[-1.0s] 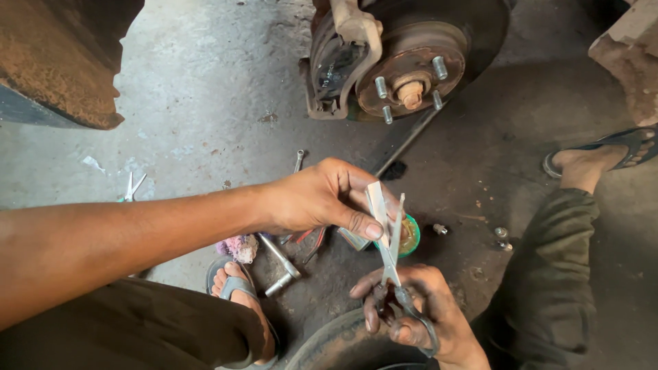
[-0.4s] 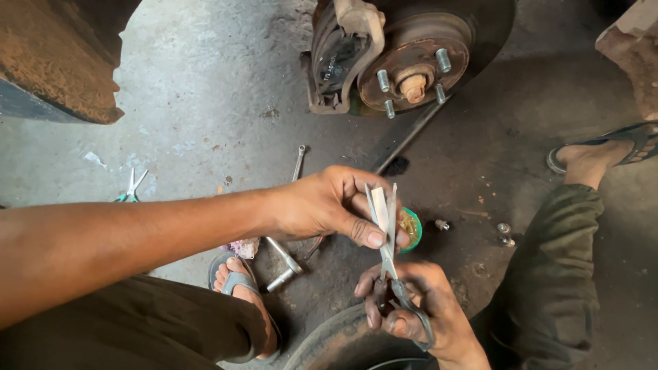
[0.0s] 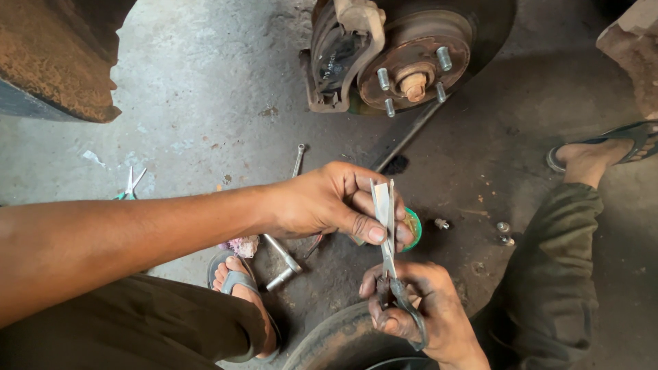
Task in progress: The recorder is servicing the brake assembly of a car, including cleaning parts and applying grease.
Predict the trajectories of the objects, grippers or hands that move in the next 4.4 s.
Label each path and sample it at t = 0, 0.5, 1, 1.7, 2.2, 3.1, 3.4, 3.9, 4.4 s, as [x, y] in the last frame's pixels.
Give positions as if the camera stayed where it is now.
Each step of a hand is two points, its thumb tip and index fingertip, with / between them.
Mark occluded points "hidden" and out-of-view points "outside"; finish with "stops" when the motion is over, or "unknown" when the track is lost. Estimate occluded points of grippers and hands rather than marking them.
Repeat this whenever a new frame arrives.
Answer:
black-handled scissors: [390, 267] [391, 277] [393, 277] [395, 279] [388, 281] [343, 260] stops
thin silver metal strip: [382, 211] [384, 205] [383, 215] [387, 224] [387, 203] [349, 226] [360, 238] [365, 242] [397, 231]
left hand: [377, 234]/[399, 215] [377, 233]/[402, 211] [376, 244]/[402, 227] [378, 258]/[403, 238] [378, 234]/[408, 214] [360, 227]/[354, 246] [372, 241]/[368, 259] [379, 243]/[372, 261] [390, 234]/[382, 257]
right hand: [388, 327]/[370, 293] [393, 344]/[369, 284] [384, 345]/[366, 295] [374, 329]/[368, 297] [387, 280]/[360, 281] [371, 222]/[365, 213] [378, 251]/[372, 226] [391, 246]/[385, 232] [402, 240]/[394, 226]

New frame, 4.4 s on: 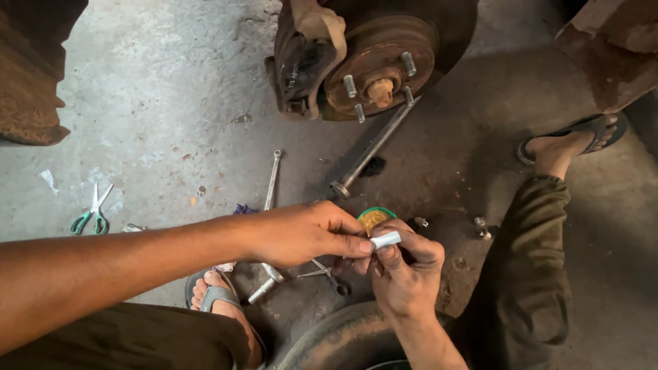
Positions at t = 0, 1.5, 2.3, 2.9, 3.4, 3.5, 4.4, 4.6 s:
thin silver metal strip: [378, 243] [404, 243] [406, 248] [408, 245] [407, 244] [405, 242] [397, 214] [405, 196]
left hand: [371, 248]/[364, 271] [377, 251]/[368, 280] [376, 254]/[368, 282] [379, 252]/[372, 282] [379, 250]/[370, 280] [380, 250]/[369, 278] [377, 242]/[369, 239] [354, 306]/[347, 272]
right hand: [384, 252]/[375, 238] [391, 255]/[386, 244] [399, 259]/[398, 245] [418, 258]/[411, 239] [422, 254]/[419, 239] [422, 253]/[417, 238] [398, 238]/[383, 225] [407, 212]/[402, 207]

